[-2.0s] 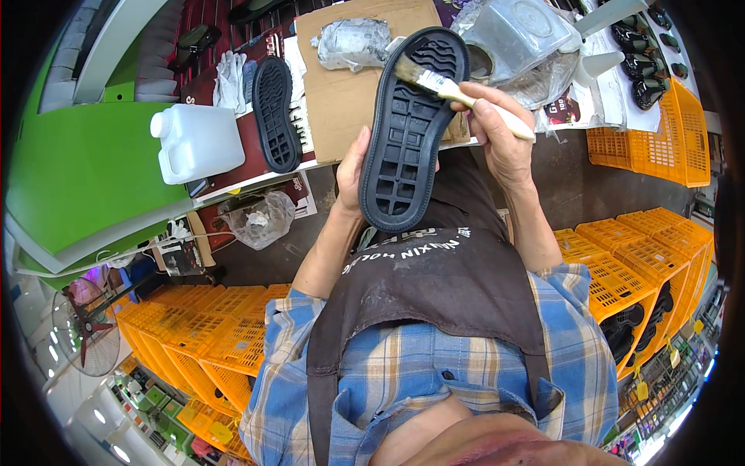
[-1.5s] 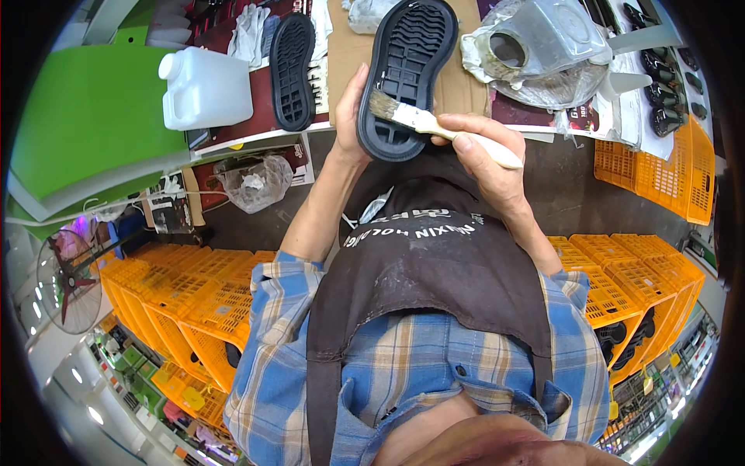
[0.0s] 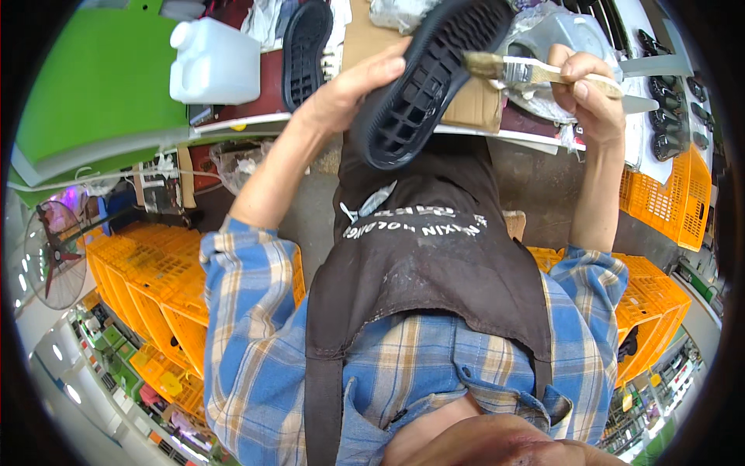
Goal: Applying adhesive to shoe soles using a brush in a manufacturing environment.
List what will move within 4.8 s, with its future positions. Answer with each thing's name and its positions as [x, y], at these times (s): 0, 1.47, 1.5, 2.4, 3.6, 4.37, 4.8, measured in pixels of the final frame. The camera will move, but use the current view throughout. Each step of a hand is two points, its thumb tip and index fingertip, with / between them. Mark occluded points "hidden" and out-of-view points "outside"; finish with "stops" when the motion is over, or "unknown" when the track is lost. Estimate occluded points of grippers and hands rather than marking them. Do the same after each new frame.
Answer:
black rubber shoe sole: [428, 77] [414, 96] [423, 98] [391, 111] [390, 76] [335, 41] [360, 117]
glue brush with pale handle: [538, 73] [422, 91] [428, 88] [480, 68] [478, 85] [493, 91] [495, 73]
left hand: [400, 65]/[432, 54] [475, 151]/[475, 110] [474, 157]/[476, 114] [354, 56]/[418, 94] [380, 74]/[383, 39] [378, 86]/[368, 49] [387, 79]/[385, 51]
right hand: [584, 95]/[563, 74] [429, 118]/[413, 86] [436, 111]/[418, 81] [496, 83]/[476, 67] [478, 80]/[472, 82] [494, 91]/[489, 88] [492, 66]/[485, 67]

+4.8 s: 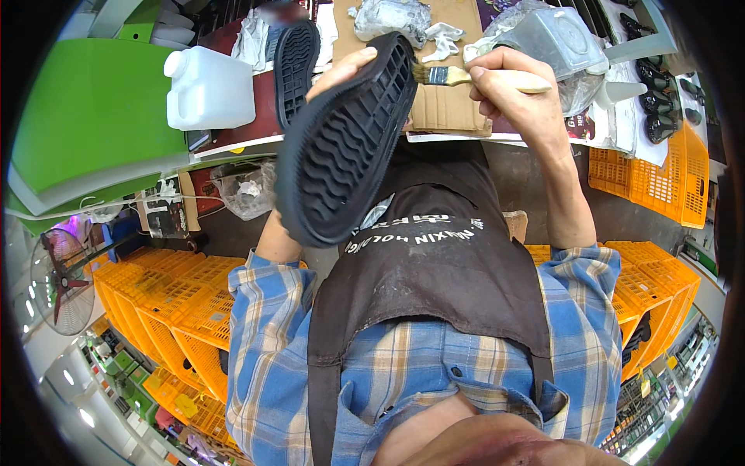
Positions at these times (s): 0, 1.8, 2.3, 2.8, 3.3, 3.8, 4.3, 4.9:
black rubber shoe sole: [353, 134] [335, 95] [384, 146] [385, 132] [384, 118] [382, 120] [373, 96] [357, 85]
glue brush with pale handle: [480, 78] [484, 103] [473, 107] [502, 75] [453, 101] [466, 78] [443, 126] [436, 93]
left hand: [375, 95]/[372, 67] [361, 89]/[353, 45] [348, 83]/[417, 140] [339, 86]/[404, 116] [338, 91]/[391, 102] [349, 99]/[395, 108] [349, 79]/[370, 57] [318, 61]/[356, 56]
right hand: [476, 72]/[470, 72] [524, 87]/[497, 89] [487, 127]/[469, 110] [498, 76]/[493, 67] [452, 117]/[444, 101] [461, 93]/[454, 75] [449, 136]/[434, 120] [447, 95]/[427, 86]

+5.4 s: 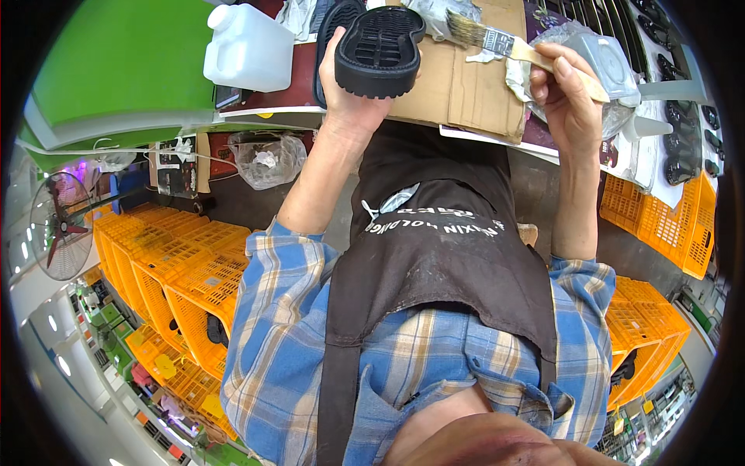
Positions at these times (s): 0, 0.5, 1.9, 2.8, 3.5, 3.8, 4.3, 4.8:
black rubber shoe sole: [380, 49] [370, 34] hidden hidden hidden hidden hidden hidden
black rubber shoe sole: [329, 41] [329, 41] [329, 41] [337, 35] [303, 16] [339, 39] [484, 74] [499, 91]
glue brush with pale handle: [524, 54] [520, 38] [568, 87] [553, 101] [576, 89] [570, 84] [571, 125] [588, 138]
left hand: [335, 32]/[394, 27] [314, 18]/[389, 14] unknown
right hand: [562, 64]/[537, 43] [502, 40]/[497, 24] [546, 103]/[552, 89] [551, 115]/[547, 90] [571, 76]/[573, 80] [561, 74]/[563, 78] [570, 124]/[570, 117] [594, 148]/[594, 135]

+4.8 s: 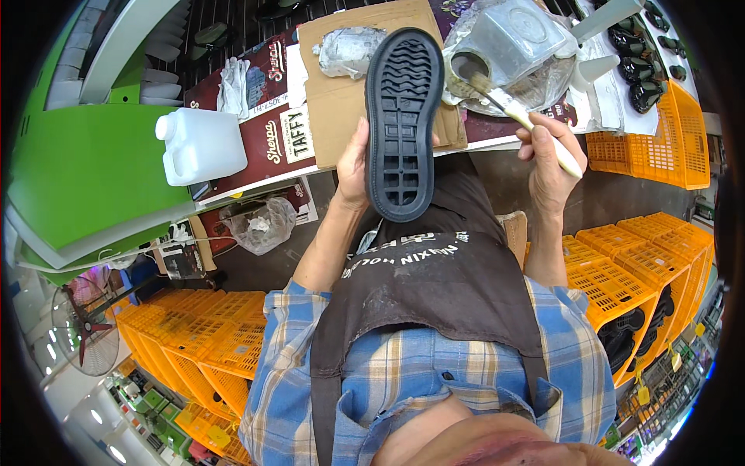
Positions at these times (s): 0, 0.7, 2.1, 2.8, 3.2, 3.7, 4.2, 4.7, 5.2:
black rubber shoe sole: [402, 123] [404, 133] [413, 175] [319, 112] [326, 140] [347, 131] [379, 142] [397, 157] [358, 148]
glue brush with pale handle: [524, 119] [445, 135] [407, 172] [458, 78] [404, 130] [343, 198] [365, 172] [389, 131] [414, 140]
left hand: [357, 116]/[418, 115] [354, 118]/[413, 121] [401, 141]/[429, 164] [359, 140]/[327, 81] [403, 121]/[329, 68] [353, 105]/[378, 67] [435, 195]/[437, 160] [375, 210]/[409, 160] [312, 130]/[372, 132]
right hand: [533, 127]/[529, 113] [456, 144]/[448, 128] [426, 167]/[409, 159] [519, 94]/[480, 68] [409, 164]/[411, 128] [350, 221]/[337, 194] [373, 194]/[355, 173] [400, 150]/[381, 136] [440, 148]/[409, 141]

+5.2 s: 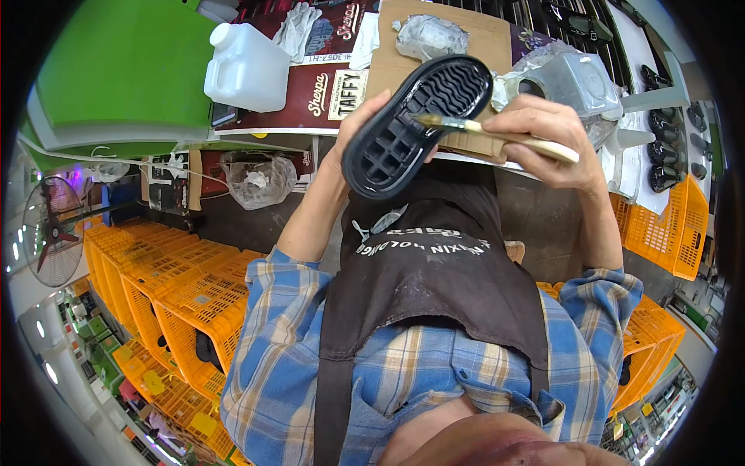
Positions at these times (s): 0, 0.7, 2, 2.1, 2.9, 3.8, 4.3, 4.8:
black rubber shoe sole: [413, 126] [417, 137] [387, 75] [385, 73] [362, 135] [389, 124] [388, 136] [367, 75]
glue brush with pale handle: [491, 132] [519, 102] [499, 138] [498, 137] [507, 102] [473, 161] [494, 83] [516, 87]
left hand: [383, 90]/[437, 115] [394, 108]/[431, 120] [383, 89]/[384, 57] [381, 89]/[381, 58] [318, 57]/[410, 65] [394, 102]/[378, 54] [372, 94]/[390, 70] [402, 124]/[392, 82]
right hand: [508, 147]/[489, 130] [519, 105]/[514, 95] [500, 137]/[492, 130] [500, 138]/[493, 131] [502, 92]/[492, 95] [475, 145]/[466, 151] [499, 66]/[488, 77] [522, 94]/[513, 80]

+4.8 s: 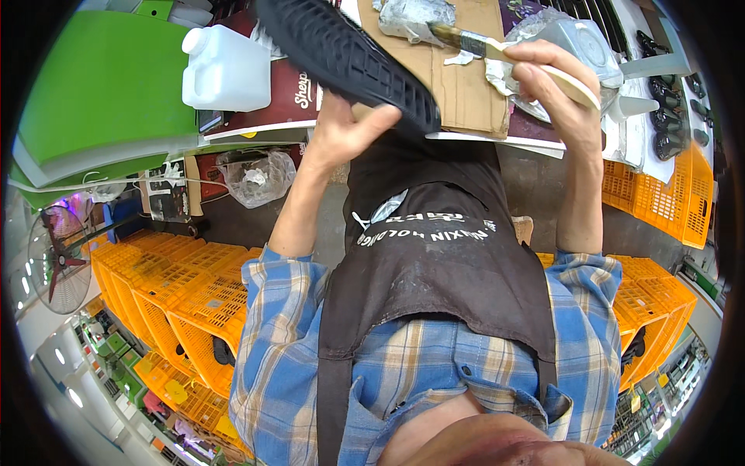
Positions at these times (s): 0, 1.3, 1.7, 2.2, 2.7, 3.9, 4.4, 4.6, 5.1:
black rubber shoe sole: [349, 61] [391, 125] [410, 126] [395, 116] [392, 111] [394, 101] [382, 95] [389, 88] outside
glue brush with pale handle: [512, 58] [450, 124] [479, 101] [440, 172] [418, 176] [456, 101] [456, 101] [453, 141] [605, 129]
left hand: [393, 108]/[377, 65] [354, 90]/[413, 113] [374, 95]/[425, 117] [352, 84]/[409, 99] [360, 84]/[413, 98] [370, 95]/[390, 74] [346, 86]/[388, 88] [347, 83]/[399, 86] outside/[533, 3]
right hand: [519, 65]/[508, 50] [460, 144]/[446, 135] [468, 104]/[472, 94] [445, 190]/[428, 175] [431, 201]/[413, 190] [457, 91]/[448, 96] [454, 124]/[445, 103] [465, 157]/[452, 138] [624, 149]/[611, 130]

